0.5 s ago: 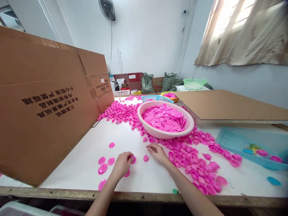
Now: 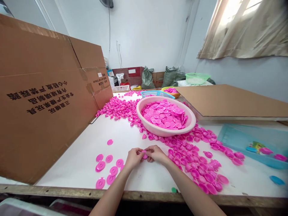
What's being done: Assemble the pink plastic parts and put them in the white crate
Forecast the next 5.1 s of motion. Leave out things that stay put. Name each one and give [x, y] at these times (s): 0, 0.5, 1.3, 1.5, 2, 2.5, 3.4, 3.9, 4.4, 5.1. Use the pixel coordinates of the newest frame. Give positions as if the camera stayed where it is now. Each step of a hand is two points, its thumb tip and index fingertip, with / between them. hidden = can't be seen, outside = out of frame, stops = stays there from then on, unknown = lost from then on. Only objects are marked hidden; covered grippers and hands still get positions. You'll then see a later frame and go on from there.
pink plastic cup part: [145, 157] [146, 158] outside hidden hidden hidden hidden hidden hidden hidden
pink plastic disc: [144, 154] [146, 157] [57, 214] hidden hidden hidden hidden hidden hidden hidden
pink plastic disc: [120, 163] [120, 163] [120, 163] [120, 163] [122, 160] [143, 153] [145, 157] [139, 163] hidden hidden
pink plastic cup part: hidden hidden hidden hidden [144, 154] [142, 156] [145, 159] [139, 164] hidden hidden
pink plastic disc: [122, 169] [122, 169] [122, 169] [122, 169] [122, 169] [122, 169] [122, 169] [122, 169] [122, 169] [134, 153]
left hand: [143, 152]/[144, 153] [145, 145]/[143, 144] [71, 189]/[65, 196] [74, 195]/[75, 190] [119, 160]/[122, 161] [140, 149]/[143, 150] [144, 144]/[143, 143] [139, 148]/[138, 151] [101, 187]/[102, 183] [135, 154]/[134, 149]
right hand: [144, 152]/[144, 153] [144, 152]/[144, 152] [146, 140]/[142, 133] [144, 139]/[140, 135] [144, 154]/[141, 151] [146, 148]/[143, 149] [144, 155]/[145, 154] [145, 149]/[143, 151] [148, 141]/[145, 135] [151, 144]/[148, 144]

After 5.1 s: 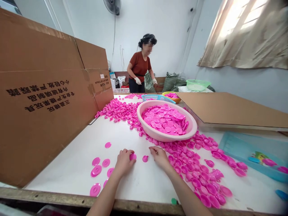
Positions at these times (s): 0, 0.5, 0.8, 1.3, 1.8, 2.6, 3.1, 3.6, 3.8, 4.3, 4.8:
pink plastic disc: [133, 157] [144, 156] [144, 157] [146, 163] [145, 162] [145, 156] hidden hidden hidden hidden hidden
pink plastic cup part: [145, 158] [144, 158] [145, 160] [146, 165] [144, 164] [144, 158] hidden hidden hidden hidden hidden
pink plastic disc: [110, 172] [110, 172] [110, 172] [110, 172] [110, 172] [110, 172] [110, 172] [121, 164] [125, 161] [136, 158] [137, 158]
left hand: [134, 159]/[133, 153] [147, 160]/[148, 153] [149, 161]/[146, 158] [145, 149]/[144, 148] [145, 148]/[144, 157] [144, 144]/[144, 153] unknown
right hand: [151, 149]/[148, 148] [147, 155]/[144, 155] [146, 159]/[145, 158] [146, 162]/[147, 159] [147, 161]/[147, 159] [143, 155]/[143, 155] [146, 155]/[144, 154] [163, 152]/[164, 145] [161, 153]/[163, 143] [165, 153]/[160, 145] [159, 151]/[158, 142]

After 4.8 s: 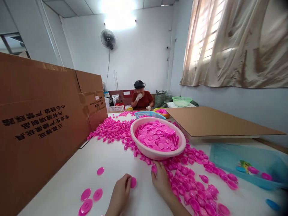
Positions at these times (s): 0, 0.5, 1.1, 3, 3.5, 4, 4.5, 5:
pink plastic disc: [133, 182] [133, 183] [133, 183] hidden hidden [137, 186] [141, 182] [141, 185]
pink plastic cup part: [154, 170] [147, 175] [144, 185] hidden hidden [142, 190] stops
right hand: [155, 171]/[153, 161] [148, 176]/[145, 172] [145, 190]/[140, 178] [142, 186]/[139, 182] [143, 185]/[141, 180] [142, 175]/[141, 183] [141, 179]/[141, 179] [140, 179]/[144, 184]

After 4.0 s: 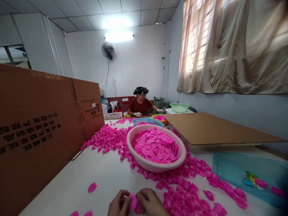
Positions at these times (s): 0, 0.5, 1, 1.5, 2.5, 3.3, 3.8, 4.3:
pink plastic disc: [132, 202] [137, 198] [138, 200] [138, 203] hidden hidden hidden hidden
left hand: [132, 190]/[131, 193] [136, 192]/[136, 195] [136, 194]/[136, 195] [136, 195]/[135, 198] [132, 185]/[133, 196] [133, 185]/[135, 195] outside outside/[90, 210]
right hand: [139, 189]/[137, 198] [137, 194]/[137, 193] [137, 193]/[141, 199] [139, 196]/[140, 199] [132, 199]/[133, 201] unknown

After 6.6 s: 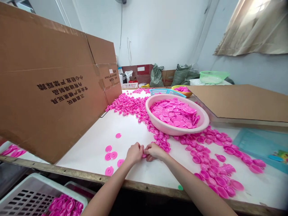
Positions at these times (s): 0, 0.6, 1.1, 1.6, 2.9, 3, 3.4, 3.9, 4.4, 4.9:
pink plastic disc: [114, 155] [114, 155] [114, 155] [116, 154] [145, 156] [145, 156] [145, 155] hidden hidden hidden
pink plastic disc: [108, 149] [108, 149] [108, 149] [108, 149] [108, 149] [108, 149] [108, 149] [108, 149] [112, 145] [146, 150]
left hand: [142, 146]/[141, 149] [144, 144]/[143, 146] [63, 183]/[56, 187] [117, 154]/[118, 152] [146, 141]/[144, 142] [146, 142]/[144, 142] [147, 143]/[145, 146] [55, 191]/[47, 192] [113, 146]/[111, 145] [147, 148]/[146, 148]
right hand: [143, 152]/[144, 153] [143, 151]/[145, 151] [153, 143]/[150, 142] [146, 157]/[144, 152] [145, 151]/[147, 153] [146, 152]/[147, 152] [144, 152]/[144, 155] [157, 144]/[155, 143] [148, 150]/[147, 153] [151, 146]/[148, 146]

